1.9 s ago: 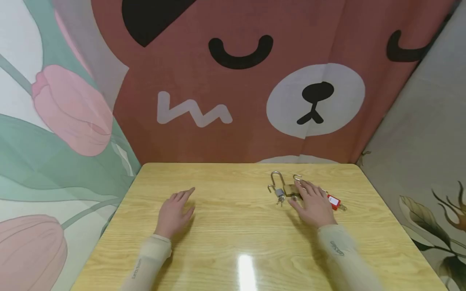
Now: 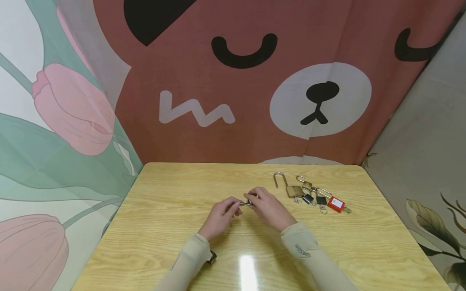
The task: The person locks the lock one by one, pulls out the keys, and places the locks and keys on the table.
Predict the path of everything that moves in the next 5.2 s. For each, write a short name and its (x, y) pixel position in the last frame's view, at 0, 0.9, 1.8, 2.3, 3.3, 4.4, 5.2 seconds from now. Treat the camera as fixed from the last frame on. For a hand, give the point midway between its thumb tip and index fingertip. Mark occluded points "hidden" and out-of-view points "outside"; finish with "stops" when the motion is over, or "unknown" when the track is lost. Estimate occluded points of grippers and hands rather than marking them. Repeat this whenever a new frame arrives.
small silver padlock's keys: hidden (256, 203) (256, 206) (254, 206) (254, 204) (253, 215) (252, 210)

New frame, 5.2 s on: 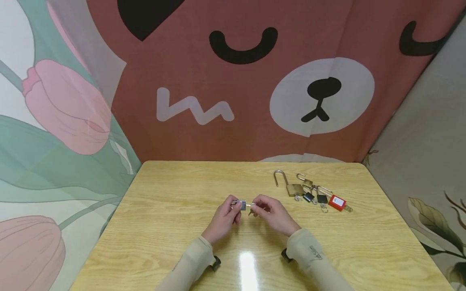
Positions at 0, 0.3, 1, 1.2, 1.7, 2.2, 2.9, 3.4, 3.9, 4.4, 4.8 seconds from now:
small silver padlock's keys: (252, 210) (256, 207) (250, 214) (247, 222) stops
right hand: (253, 208) (257, 206) (250, 214) (249, 216) (245, 199) (245, 199) (245, 199) (247, 204) (245, 206) stops

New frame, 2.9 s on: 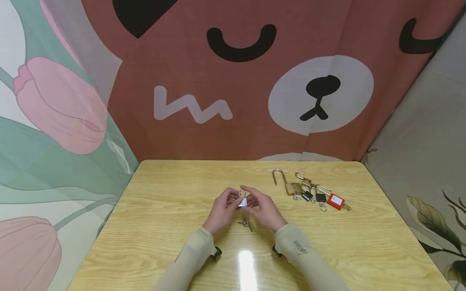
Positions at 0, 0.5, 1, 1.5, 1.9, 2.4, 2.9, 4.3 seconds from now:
large brass padlock: (291, 186) (291, 186) (291, 186) (291, 186) (291, 186) (291, 186) (288, 184) (272, 190)
left hand: (243, 198) (244, 206) (243, 208) (244, 209) (247, 210) (247, 212) (247, 212) (245, 203)
right hand: (244, 198) (245, 203) (244, 205) (244, 209) (245, 207) (285, 181) (291, 189) (275, 189)

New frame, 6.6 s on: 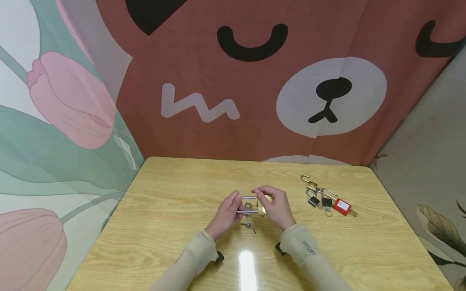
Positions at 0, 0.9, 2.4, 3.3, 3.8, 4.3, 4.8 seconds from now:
large brass padlock: (259, 206) (258, 204) (261, 204) (255, 203) (258, 204) (259, 204) (263, 198)
large brass padlock's key: hidden hidden (276, 204) (267, 224) stops
left hand: (244, 201) (244, 200) (242, 200) (238, 198) (241, 199) (244, 195) (259, 197)
right hand: (256, 192) (253, 190) (281, 202) (272, 214) (259, 196) (255, 206) (265, 193)

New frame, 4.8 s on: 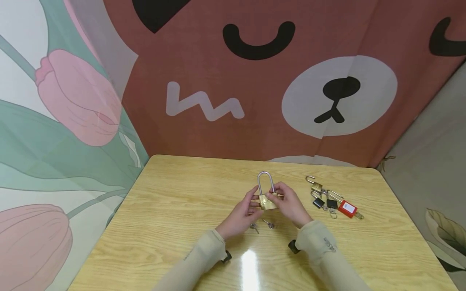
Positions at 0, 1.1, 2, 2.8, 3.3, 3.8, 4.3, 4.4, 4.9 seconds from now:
large brass padlock: (267, 198) (268, 205) (267, 208) stops
black padlock: (318, 203) (318, 203) (318, 203) (318, 203) (318, 201) (318, 199) (311, 194) (307, 191) (274, 198)
left hand: (263, 197) (267, 210) (267, 213) (269, 218) stops
right hand: (269, 194) (273, 203) (273, 206) (276, 204) (302, 193) (317, 202) (309, 194) (304, 191) (272, 198)

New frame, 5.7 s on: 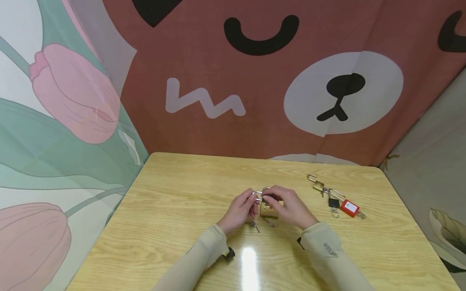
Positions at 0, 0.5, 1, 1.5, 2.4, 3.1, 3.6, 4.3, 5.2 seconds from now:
black padlock: (267, 196) (268, 196) (268, 196) (268, 197) (266, 197) (266, 199) (266, 196) (263, 195) (244, 185)
left hand: (260, 200) (261, 202) (264, 201) (263, 201) (257, 200) (259, 202) (261, 199) (259, 198) (240, 187)

